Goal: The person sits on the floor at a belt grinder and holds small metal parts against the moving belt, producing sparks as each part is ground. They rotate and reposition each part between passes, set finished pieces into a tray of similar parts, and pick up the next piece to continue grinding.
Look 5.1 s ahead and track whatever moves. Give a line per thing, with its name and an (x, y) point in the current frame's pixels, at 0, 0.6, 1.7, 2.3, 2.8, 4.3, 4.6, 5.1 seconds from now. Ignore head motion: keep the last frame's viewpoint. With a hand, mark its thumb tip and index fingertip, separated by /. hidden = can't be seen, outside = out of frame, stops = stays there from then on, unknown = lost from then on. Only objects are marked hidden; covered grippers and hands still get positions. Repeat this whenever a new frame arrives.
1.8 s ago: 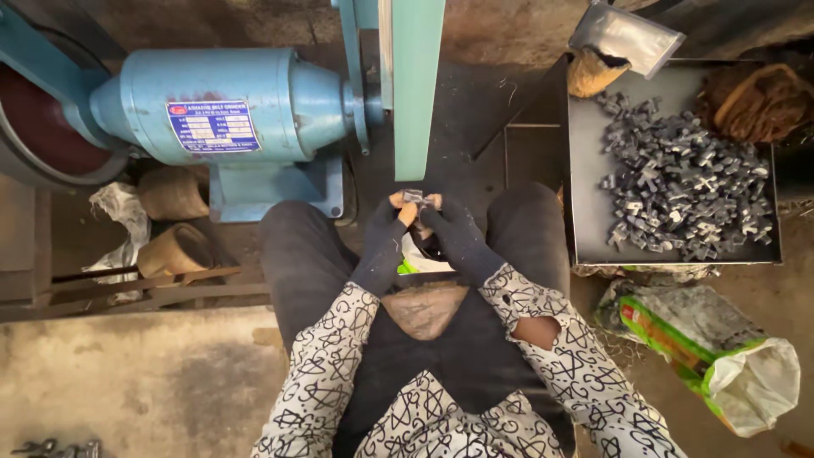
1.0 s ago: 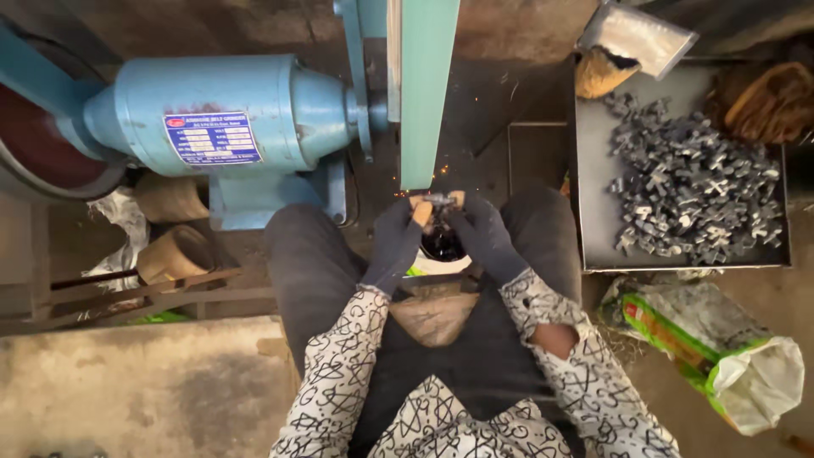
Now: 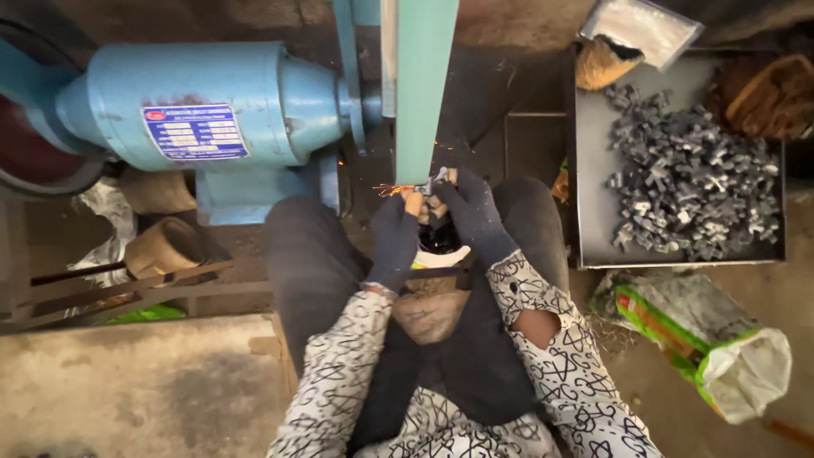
small cross-shaped metal part: hidden hidden (418, 205) (429, 202) (431, 203) (428, 205) (426, 196) (446, 202)
left hand: (415, 197)/(420, 198) (455, 267)/(447, 252) (405, 209)/(410, 203) (414, 212)/(415, 211) (419, 216)/(421, 202) (414, 214)/(411, 202) (416, 204)/(414, 203) (429, 218)/(429, 209)
right hand: (438, 185)/(435, 187) (612, 172)/(612, 166) (414, 222)/(414, 230) (426, 215)/(424, 215) (435, 220)/(431, 209) (434, 213)/(427, 213) (431, 203)/(427, 205) (470, 203)/(473, 194)

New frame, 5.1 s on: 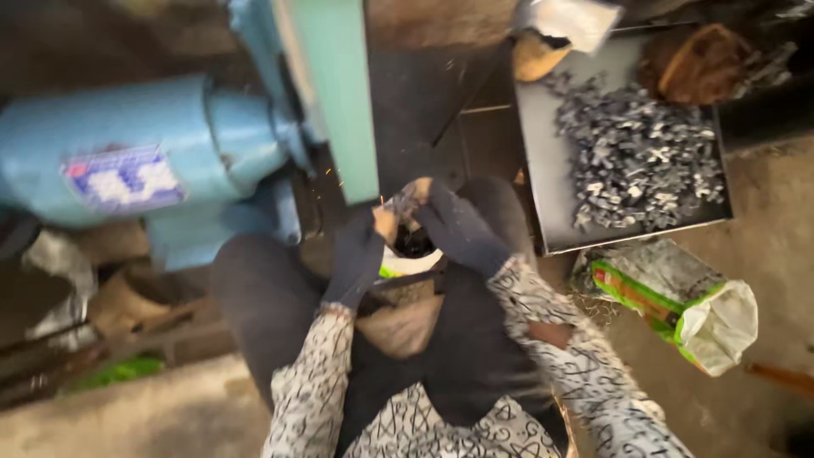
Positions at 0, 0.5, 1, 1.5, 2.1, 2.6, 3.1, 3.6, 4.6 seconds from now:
small cross-shaped metal part: hidden hidden (373, 232) (371, 207) (380, 200) (377, 211) (376, 210) (386, 204) (377, 215)
left hand: (386, 222)/(385, 213) (404, 225)/(409, 217) (358, 218)/(369, 209) (361, 212)/(368, 213) (369, 216)/(371, 217) (373, 219)/(377, 206) (372, 223)/(374, 211) (369, 211)/(371, 208) (364, 223)/(357, 209)
right hand: (421, 201)/(423, 192) (464, 142)/(475, 144) (365, 247)/(362, 255) (372, 220)/(372, 222) (385, 213)/(383, 207) (388, 223)/(382, 211) (387, 217)/(382, 214) (392, 210)/(387, 206) (383, 222)/(380, 222)

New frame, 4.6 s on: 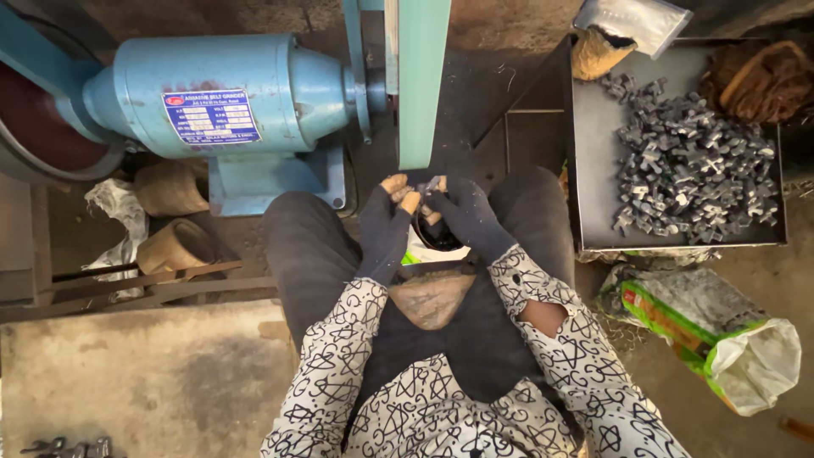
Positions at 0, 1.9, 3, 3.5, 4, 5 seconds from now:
left hand: (411, 195)/(407, 182) (466, 236)/(456, 226) unknown
right hand: (430, 196)/(427, 197) (586, 133)/(580, 131) unknown

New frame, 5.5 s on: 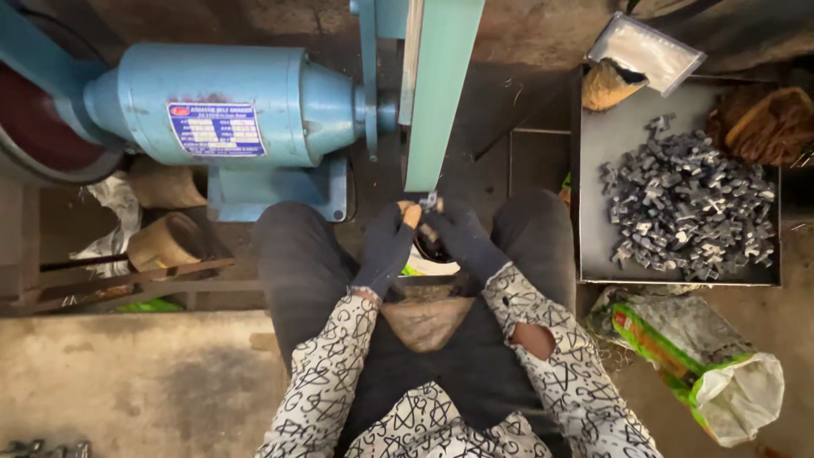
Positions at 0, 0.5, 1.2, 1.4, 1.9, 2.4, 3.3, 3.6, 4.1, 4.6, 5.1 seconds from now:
small cross-shaped metal part: hidden hidden hidden hidden hidden hidden hidden (436, 222) (418, 226) (421, 205) (433, 198)
left hand: (415, 211)/(418, 204) (423, 218)/(419, 215) (410, 204)/(415, 204) (422, 211)/(423, 208) (417, 219)/(418, 207) (416, 209)/(417, 205) (452, 268)/(444, 263) (414, 214)/(426, 210) (408, 216)/(418, 209) (410, 209)/(416, 204) (421, 214)/(424, 217)
right hand: (429, 211)/(424, 208) (441, 213)/(439, 211) (431, 206)/(432, 209) (446, 210)/(442, 210) (440, 229)/(445, 213) (431, 200)/(432, 206) (605, 185)/(609, 169) (449, 225)/(466, 219) (411, 236)/(407, 245) (418, 220)/(417, 230) (435, 212)/(431, 217)

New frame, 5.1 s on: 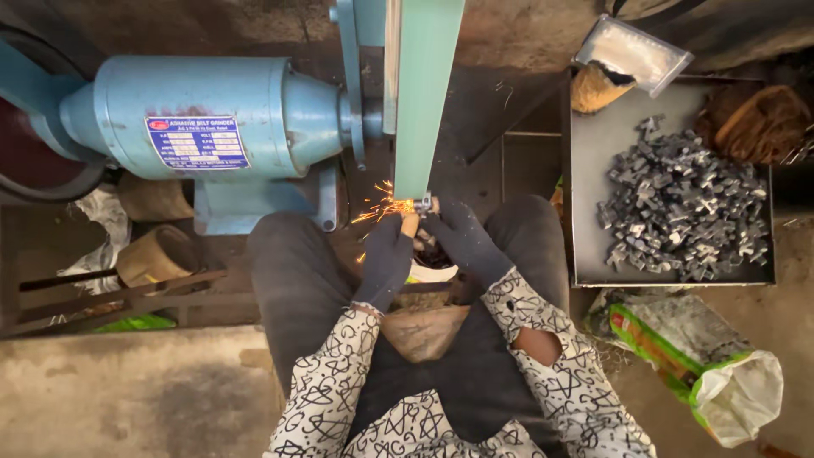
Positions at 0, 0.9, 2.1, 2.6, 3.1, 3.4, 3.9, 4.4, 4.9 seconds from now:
small cross-shaped metal part: hidden hidden hidden hidden hidden hidden (405, 241) (412, 210) (414, 214)
left hand: (412, 220)/(415, 223) (408, 216)/(414, 208) (409, 213)/(412, 209) (416, 211)/(417, 211) (441, 285)/(429, 276) (445, 265)/(435, 251) (395, 221)/(405, 217) (403, 217)/(411, 211) (402, 217)/(410, 211)
right hand: (426, 218)/(422, 223) (424, 218)/(417, 221) (425, 210)/(423, 214) (442, 200)/(436, 198) (574, 210)/(575, 214) (578, 202)/(589, 192) (411, 255)/(414, 243) (414, 225)/(408, 225) (412, 228)/(414, 227)

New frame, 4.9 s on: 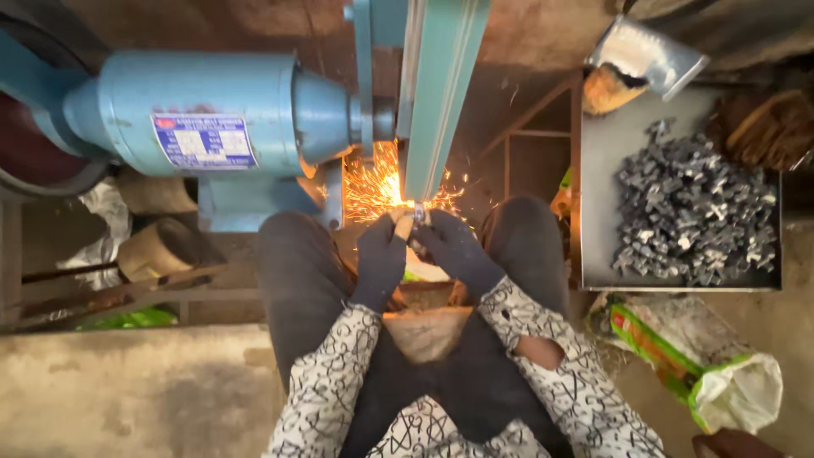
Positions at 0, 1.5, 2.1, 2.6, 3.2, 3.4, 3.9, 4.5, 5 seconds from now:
small cross-shaped metal part: (418, 214) (422, 208) (436, 223) (428, 206) (441, 204) hidden hidden hidden hidden
left hand: (407, 217)/(415, 210) (411, 212)/(414, 208) (421, 219)/(428, 216) (413, 215)/(412, 208) (433, 214)/(425, 220) (453, 247)/(456, 250) (452, 286)/(449, 285) (444, 285)/(429, 269) (445, 271)/(435, 261)
right hand: (416, 228)/(418, 227) (430, 213)/(429, 216) (447, 229)/(444, 215) (432, 208)/(430, 218) (450, 210)/(442, 205) (471, 225)/(478, 210) (493, 223)/(493, 202) (628, 135)/(647, 137) (583, 156)/(586, 147)

